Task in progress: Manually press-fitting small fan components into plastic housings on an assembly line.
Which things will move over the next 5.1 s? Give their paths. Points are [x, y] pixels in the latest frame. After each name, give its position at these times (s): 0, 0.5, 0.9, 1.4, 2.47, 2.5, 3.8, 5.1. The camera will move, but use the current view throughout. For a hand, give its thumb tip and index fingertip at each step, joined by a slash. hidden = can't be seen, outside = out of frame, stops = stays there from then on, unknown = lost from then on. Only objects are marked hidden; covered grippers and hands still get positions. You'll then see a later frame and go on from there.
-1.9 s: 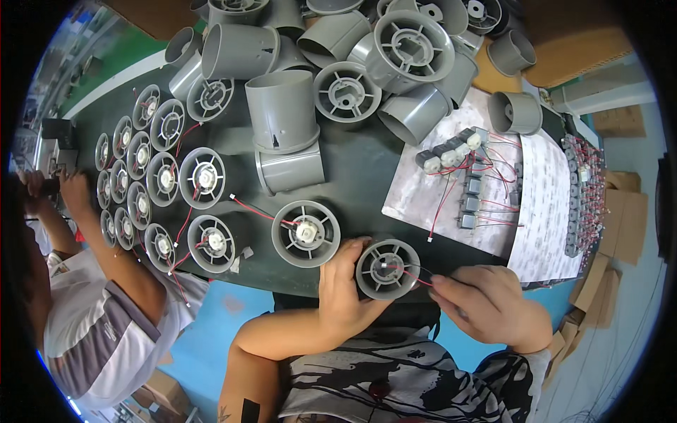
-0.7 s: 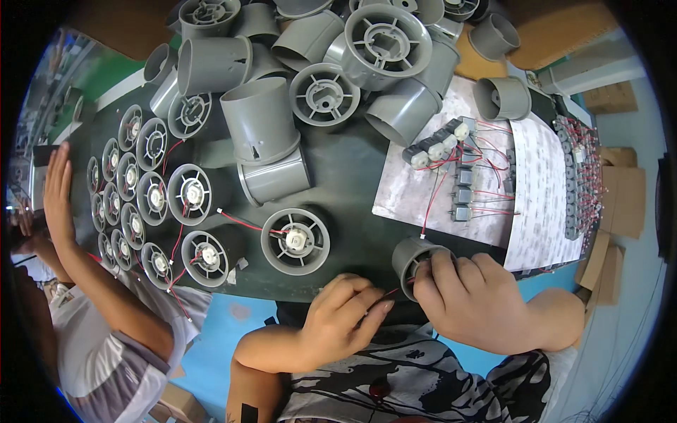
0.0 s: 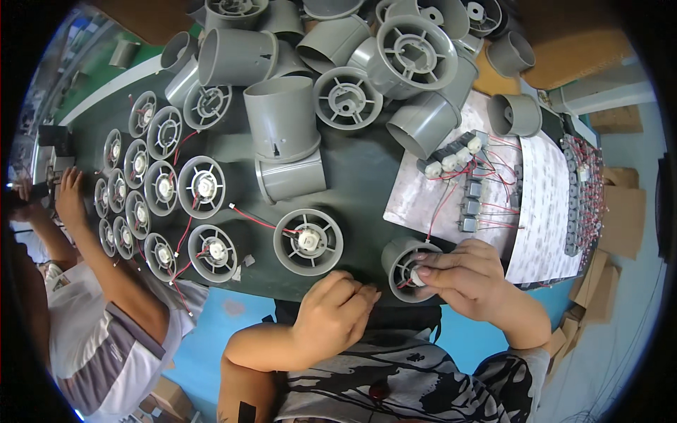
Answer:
gray plastic housing: [413, 270] [416, 271] [400, 269] [395, 274] [290, 278] [300, 272] stops
gray plastic housing: [281, 117] [281, 117] [281, 117] [281, 117] [416, 266] [422, 277] [407, 279] [433, 280]
small motor with red wires: [420, 275] [407, 276] [395, 277] [395, 280] [291, 276] [300, 269] stops
left hand: [371, 302]/[373, 292] [431, 304]/[421, 254] [406, 280]/[377, 239] [402, 279]/[378, 250] [406, 321]/[363, 332] [407, 318]/[381, 321] [415, 309]/[378, 251] [391, 284]/[390, 278]
right hand: [420, 300]/[423, 276] [422, 293]/[424, 272] [416, 286]/[409, 262] [408, 298]/[409, 276] [400, 209]/[386, 176] [404, 229]/[390, 211] [435, 284]/[438, 277] [453, 320]/[439, 308]

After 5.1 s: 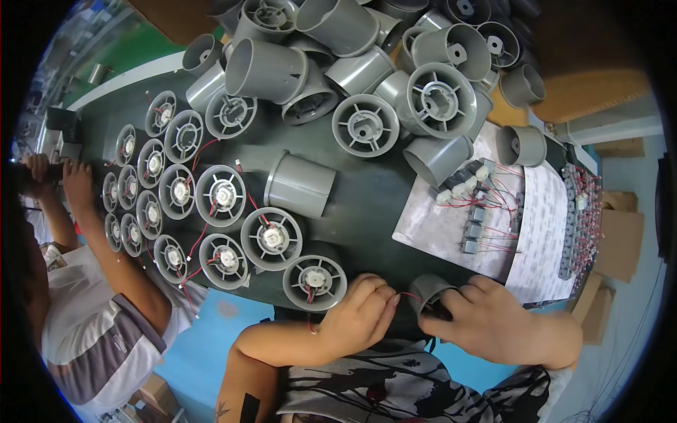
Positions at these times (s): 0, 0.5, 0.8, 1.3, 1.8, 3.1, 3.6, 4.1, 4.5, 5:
gray plastic housing: [432, 296] [427, 299] [421, 290] [416, 300] [352, 267] stops
gray plastic housing: [299, 185] [299, 185] [299, 185] [299, 185] [289, 186] [432, 289] [421, 298] [429, 286] [432, 287] [429, 299]
small motor with red wires: hidden hidden [433, 301] [397, 285] [352, 264] stops
small motor with red wires: hidden hidden hidden hidden hidden [579, 241] hidden hidden hidden [462, 327]
left hand: [391, 298]/[392, 293] [384, 304]/[384, 296] [382, 306]/[382, 298] [412, 316]/[427, 298] [413, 336]/[426, 320] [420, 316]/[429, 271] [417, 315]/[406, 267] [407, 312]/[410, 282] [401, 314]/[397, 311] [398, 314]/[396, 314]
right hand: [448, 334]/[435, 322] [459, 303]/[448, 283] [434, 316]/[432, 289] [420, 323]/[413, 310] [305, 205]/[289, 170] [628, 242]/[605, 224] [454, 316]/[443, 301] [449, 318]/[442, 305] [453, 314]/[444, 299] [449, 354]/[439, 328]

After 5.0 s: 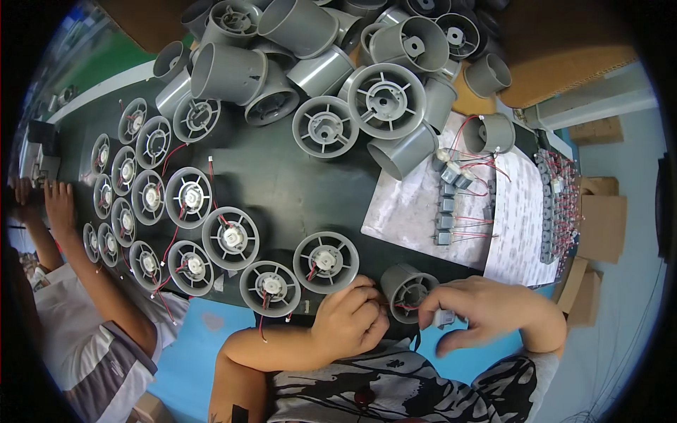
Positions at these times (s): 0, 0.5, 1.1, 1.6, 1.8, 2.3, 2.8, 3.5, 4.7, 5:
gray plastic housing: [270, 289] [270, 289] [266, 291] [228, 288] stops
gray plastic housing: [325, 262] [325, 262] [309, 239] [237, 167] stops
gray plastic housing: [408, 292] [401, 289] [371, 252] [270, 240] stops
gray plastic housing: [325, 127] [325, 127] [325, 127] [325, 127] [327, 144] [359, 280] [361, 282] [368, 301] [401, 274] [390, 279]
small motor with red wires: [272, 286] [272, 286] [268, 288] [232, 284] stops
small motor with red wires: [325, 259] [325, 259] [308, 239] [240, 167] stops
small motor with red wires: [444, 316] [413, 295] [370, 253] [271, 237] stops
small motor with red wires: hidden hidden hidden hidden hidden [453, 174] [515, 255] [444, 306] [410, 300] [401, 299]
left hand: [379, 310]/[376, 309] [368, 313]/[364, 312] [311, 298]/[224, 311] [279, 307]/[183, 330] [328, 362]/[260, 389] [369, 288]/[351, 256] [365, 289]/[313, 256] [384, 313]/[315, 290] [358, 301]/[356, 301] [359, 306]/[357, 302]
right hand: [434, 345]/[421, 319] [420, 310]/[415, 286] [364, 293]/[350, 249] [306, 217]/[286, 172] [347, 197]/[338, 172] [459, 188]/[476, 172] [483, 263]/[480, 233] [407, 321]/[419, 313] [418, 287]/[410, 266] [401, 317]/[390, 290]

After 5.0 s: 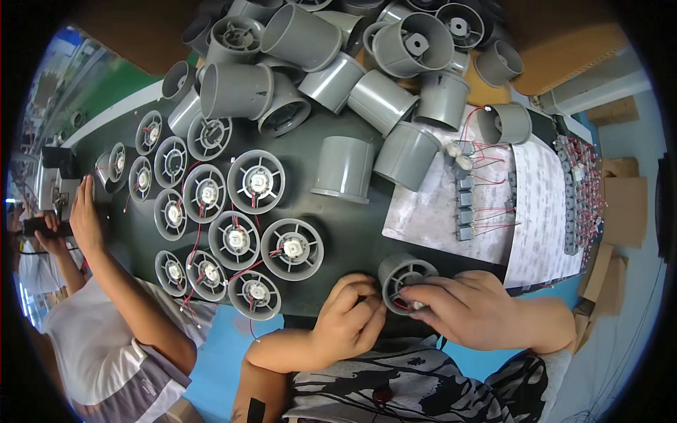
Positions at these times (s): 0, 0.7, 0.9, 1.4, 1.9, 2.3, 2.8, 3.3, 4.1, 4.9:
gray plastic housing: [407, 283] [364, 299] [331, 282] [315, 289] stops
gray plastic housing: [344, 168] [344, 168] [344, 168] [407, 303] [406, 305] [404, 302] [400, 294] [410, 285] [415, 309] [417, 297]
small motor with red wires: [419, 302] [348, 285] [331, 280] [316, 286] stops
small motor with red wires: hidden hidden hidden [457, 161] [459, 166] [529, 186] hidden hidden [451, 309] [428, 308]
left hand: [383, 307]/[381, 303] [405, 337]/[410, 314] [394, 307]/[367, 261] [405, 306]/[389, 266] [414, 313]/[391, 268] [416, 308]/[388, 265] [411, 308]/[386, 264] [397, 304]/[391, 282] [391, 305]/[390, 302] [392, 308]/[389, 306]
right hand: [423, 317]/[411, 292] [392, 320]/[354, 286] [359, 221]/[337, 166] [440, 250]/[435, 228] [478, 154]/[483, 138] [593, 163]/[570, 153] [420, 312]/[411, 303] [424, 304]/[413, 289] [440, 322]/[428, 297] [430, 327]/[434, 302]

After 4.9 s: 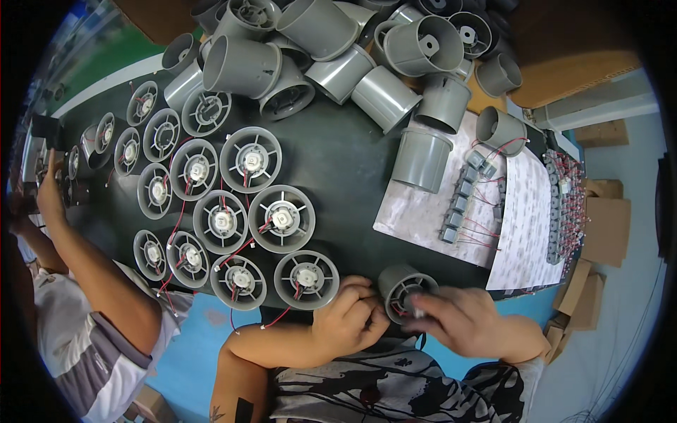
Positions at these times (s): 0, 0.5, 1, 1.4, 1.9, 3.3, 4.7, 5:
gray plastic housing: [238, 282] [238, 282] [214, 280] [205, 279] stops
gray plastic housing: [307, 279] [307, 279] [261, 254] [249, 258] stops
gray plastic housing: [407, 293] [403, 294] [311, 213] [307, 225] stops
gray plastic housing: [422, 159] [422, 159] [422, 159] [430, 177] [378, 246] [390, 275] [395, 278] [392, 286]
small motor with red wires: [242, 279] [242, 279] [217, 276] [209, 277] stops
small motor with red wires: [307, 277] [307, 277] [262, 252] [251, 255] stops
small motor with red wires: [416, 305] [364, 264] [310, 218] [305, 224] stops
small motor with red wires: [487, 168] [487, 168] [487, 168] [487, 168] [483, 169] [447, 272] hidden hidden
left hand: [377, 305]/[375, 303] [353, 335]/[344, 328] [274, 263]/[157, 294] [311, 350]/[241, 372] [398, 293]/[366, 253] [396, 299]/[370, 250] [373, 300]/[368, 283] [365, 306]/[362, 302]
right hand: [416, 324]/[423, 298] [404, 321]/[412, 286] [302, 293]/[279, 226] [397, 216]/[400, 172] [487, 177]/[495, 163] [441, 277]/[421, 269] [412, 300]/[395, 289] [418, 296]/[401, 277]

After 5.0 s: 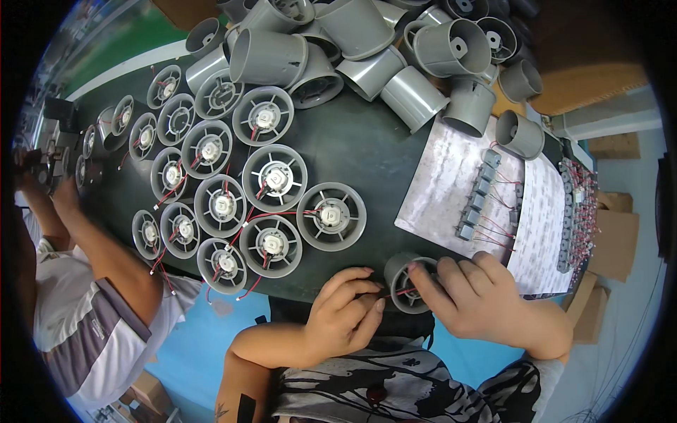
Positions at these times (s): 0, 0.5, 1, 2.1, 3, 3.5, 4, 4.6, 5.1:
gray plastic housing: [411, 282] [406, 283] [412, 273] [375, 245] [393, 222] stops
gray plastic housing: [413, 98] [413, 98] [413, 98] [462, 195] [406, 289] [404, 296] [400, 298] [417, 280] [416, 282]
small motor with red wires: hidden [415, 287] [421, 280] [374, 245] [390, 221] stops
small motor with red wires: hidden hidden hidden hidden [524, 220] [452, 298] [432, 301] hidden hidden
left hand: [379, 302]/[377, 298] [375, 304]/[372, 307] [370, 305]/[362, 308] [400, 302]/[401, 266] [404, 304]/[389, 263] [397, 314]/[374, 258] [391, 319]/[382, 274] [390, 312]/[387, 296] [390, 308]/[391, 301]
right hand: [434, 295]/[420, 274] [429, 310]/[419, 291] [416, 303]/[416, 276] [446, 232]/[448, 212] [530, 201]/[513, 206] [438, 306]/[437, 296] [426, 307]/[425, 298] [423, 300]/[426, 293] [430, 320]/[417, 291]

